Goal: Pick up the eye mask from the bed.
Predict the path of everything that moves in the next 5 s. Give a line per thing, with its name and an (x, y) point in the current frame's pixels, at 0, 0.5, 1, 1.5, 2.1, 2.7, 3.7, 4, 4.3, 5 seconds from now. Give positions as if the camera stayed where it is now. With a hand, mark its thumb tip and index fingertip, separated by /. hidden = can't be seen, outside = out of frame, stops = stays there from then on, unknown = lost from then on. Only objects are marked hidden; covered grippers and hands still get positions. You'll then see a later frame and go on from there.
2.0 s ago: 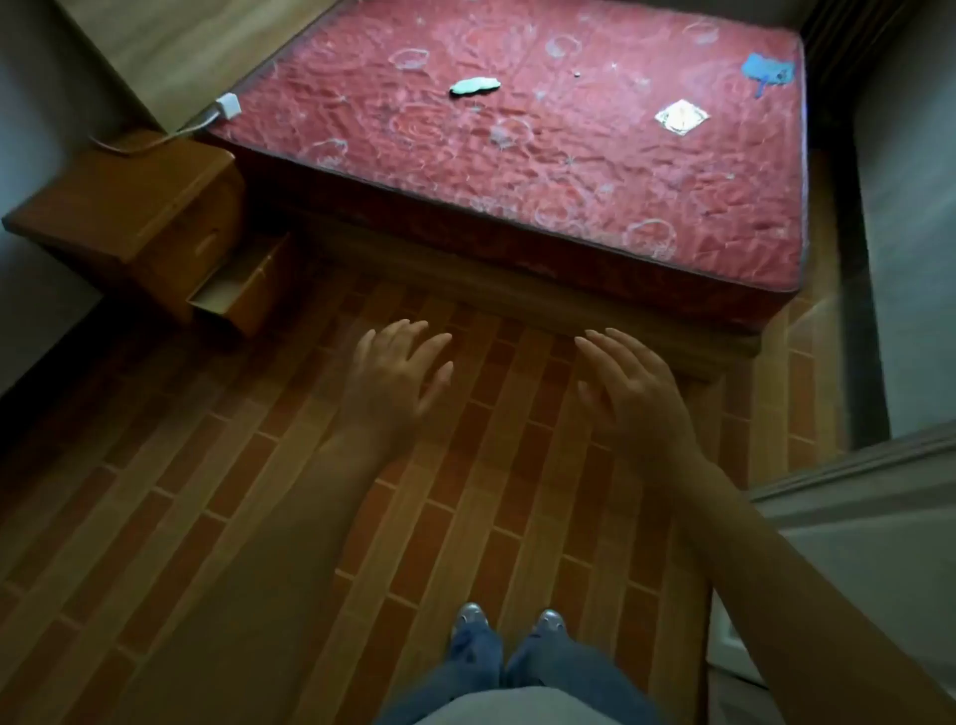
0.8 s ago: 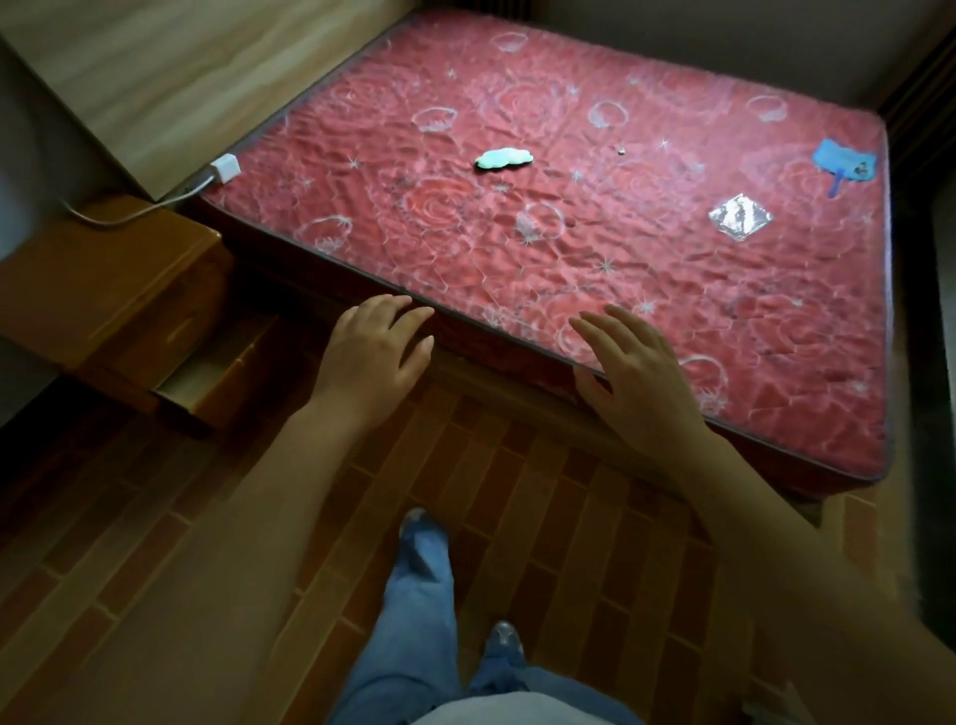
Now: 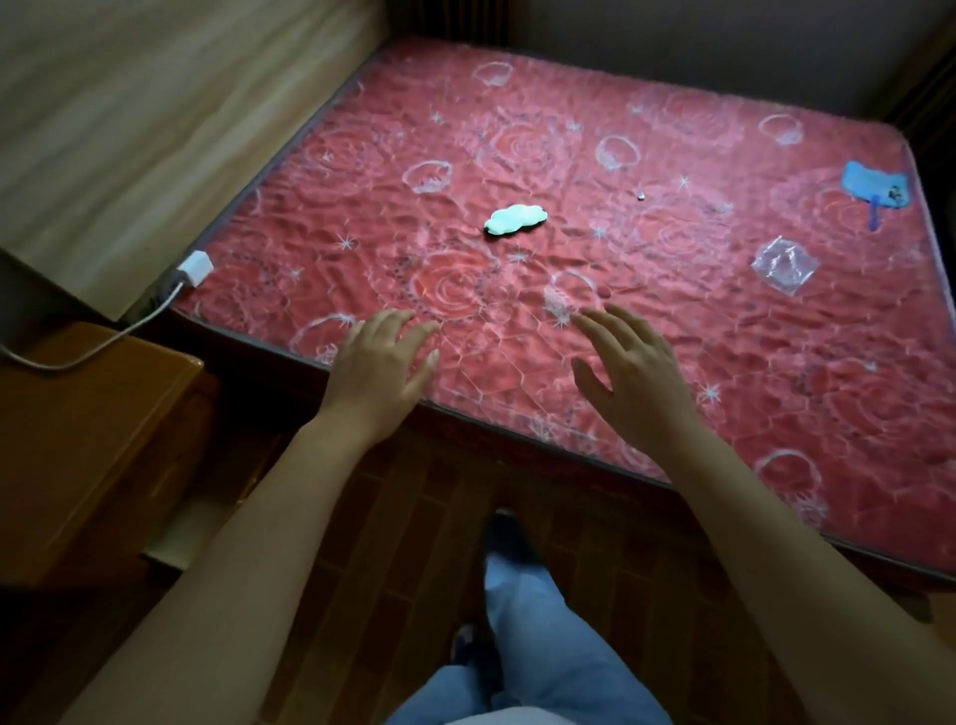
pale green eye mask with black strap: (515, 220) (515, 220) (515, 220) (515, 220) (515, 220) (515, 220) (515, 221) (530, 222) (535, 192) (559, 103)
left hand: (431, 351)/(431, 320) (459, 217)/(459, 201) (468, 177)/(469, 163) (480, 176)/(481, 162) (480, 227)/(476, 215) (487, 265)/(469, 244) (487, 268)/(467, 246) (487, 263)/(469, 245) (492, 206)/(488, 218) (524, 97)/(524, 102)
right hand: (574, 362)/(578, 318) (564, 233)/(567, 204) (560, 185)/(568, 162) (551, 195)/(558, 179) (534, 230)/(540, 223) (518, 235)/(525, 232) (530, 228)/(530, 224) (538, 234)/(539, 230) (545, 206)/(547, 201) (582, 119)/(610, 94)

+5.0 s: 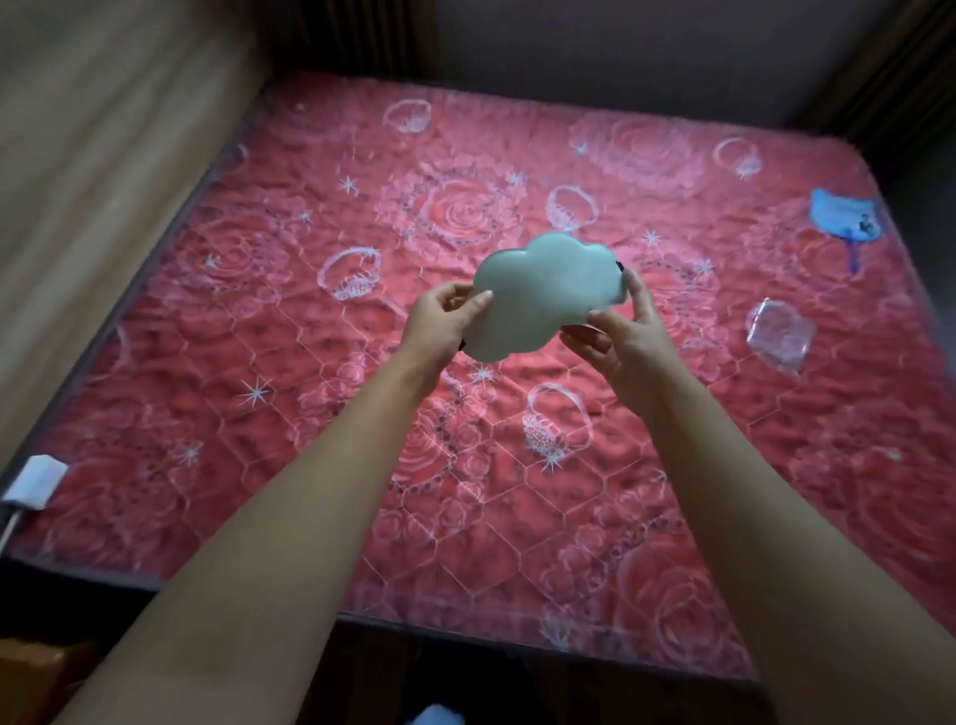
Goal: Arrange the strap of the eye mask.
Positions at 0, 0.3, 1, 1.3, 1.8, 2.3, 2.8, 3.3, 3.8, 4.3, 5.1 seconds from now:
pale green eye mask with black strap: (544, 293) (574, 307) (627, 325) (653, 311) (686, 293) (687, 304) (668, 304) (656, 302) (666, 309) (677, 313) (592, 340)
left hand: (489, 292)/(489, 291) (526, 293)/(526, 288) (582, 311)/(568, 290) (516, 323)/(528, 302) (548, 337)/(541, 327) (508, 315)/(512, 305) (474, 300)/(477, 301) (469, 339)/(459, 325) (477, 314)/(456, 308) (488, 353)/(491, 348) (518, 355)/(498, 385)
right hand: (584, 319)/(613, 264) (623, 317)/(621, 298) (629, 338)/(618, 337) (660, 322)/(658, 322) (691, 304)/(672, 311) (698, 309)/(689, 321) (680, 311)/(676, 323) (663, 303)/(665, 316) (669, 310)/(670, 323) (676, 312)/(677, 321) (603, 344)/(599, 347)

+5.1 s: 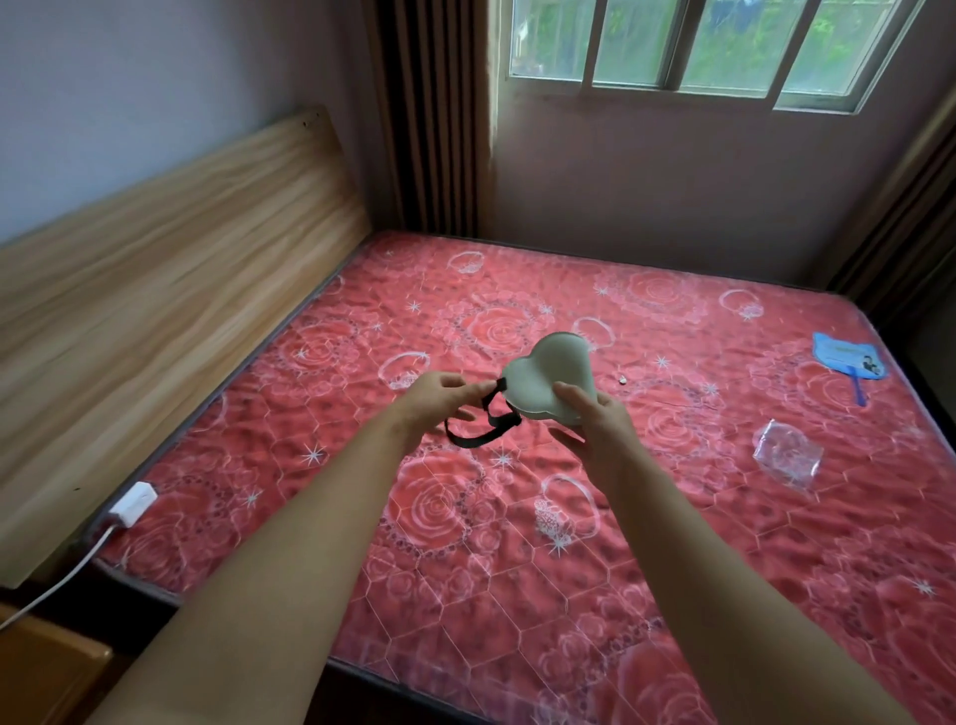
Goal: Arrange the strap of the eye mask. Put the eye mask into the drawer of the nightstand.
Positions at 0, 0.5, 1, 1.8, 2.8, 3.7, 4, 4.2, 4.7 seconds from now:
pale green eye mask with black strap: (545, 380) (532, 365) (510, 364) (254, 482) outside outside outside outside outside
left hand: (498, 384)/(485, 403) (396, 410)/(395, 410) (427, 404)/(417, 407) (199, 511)/(199, 501) outside outside outside outside outside
right hand: (556, 387)/(555, 391) (538, 375)/(535, 371) (515, 375)/(511, 374) (266, 484)/(273, 495) outside outside outside outside outside

